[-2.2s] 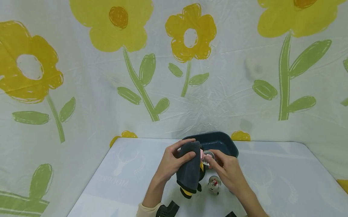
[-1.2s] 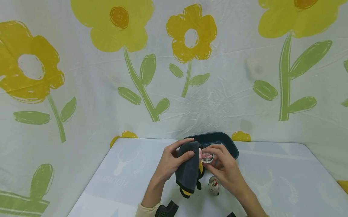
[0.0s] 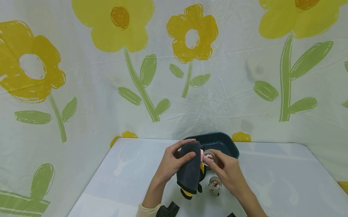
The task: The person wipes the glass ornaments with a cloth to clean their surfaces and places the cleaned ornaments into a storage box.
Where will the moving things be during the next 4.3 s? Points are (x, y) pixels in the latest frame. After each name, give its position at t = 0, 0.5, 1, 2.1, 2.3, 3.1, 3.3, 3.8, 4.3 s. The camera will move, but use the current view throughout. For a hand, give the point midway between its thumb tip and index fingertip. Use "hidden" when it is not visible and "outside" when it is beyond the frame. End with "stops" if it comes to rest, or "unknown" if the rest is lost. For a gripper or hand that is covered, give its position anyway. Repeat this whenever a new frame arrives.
dark gray and yellow cloth: (190, 168) (191, 168) (191, 168) (185, 164) stops
left hand: (194, 148) (194, 148) (194, 147) (186, 145) (186, 144) stops
right hand: (206, 157) (205, 156) (203, 157) (210, 154) (209, 153) (210, 151) (208, 152) stops

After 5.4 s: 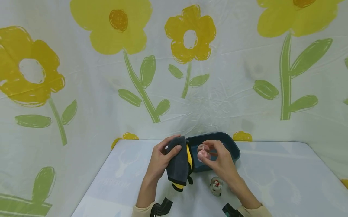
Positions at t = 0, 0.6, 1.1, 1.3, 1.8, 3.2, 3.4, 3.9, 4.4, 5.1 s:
dark gray and yellow cloth: (179, 162) (171, 160) (168, 159) (168, 160) stops
glass snow globe with pink base: (204, 153) (200, 147) (199, 144) (198, 143) (196, 141) (191, 148) (192, 149) stops
left hand: (179, 142) (170, 141) (166, 141) (167, 141) (169, 141) stops
right hand: (201, 151) (197, 145) (196, 142) (196, 140) (194, 138) (189, 146) (188, 147) (189, 149) stops

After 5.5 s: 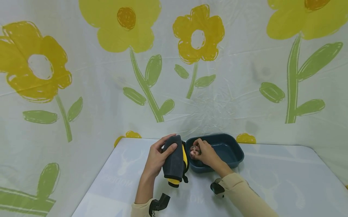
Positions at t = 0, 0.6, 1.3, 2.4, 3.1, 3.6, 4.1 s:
right hand: (193, 151) (192, 151) (194, 153) (198, 158) (202, 160) (207, 165) (211, 172)

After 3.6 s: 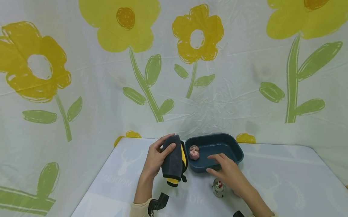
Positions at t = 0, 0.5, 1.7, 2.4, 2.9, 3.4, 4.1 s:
glass snow globe with white base and red figure: (219, 187) (219, 187) (219, 187) (219, 185) (217, 180) (216, 175) (215, 167)
right hand: (206, 165) (211, 172) (214, 189) (215, 186) (213, 179) (212, 172) (212, 167)

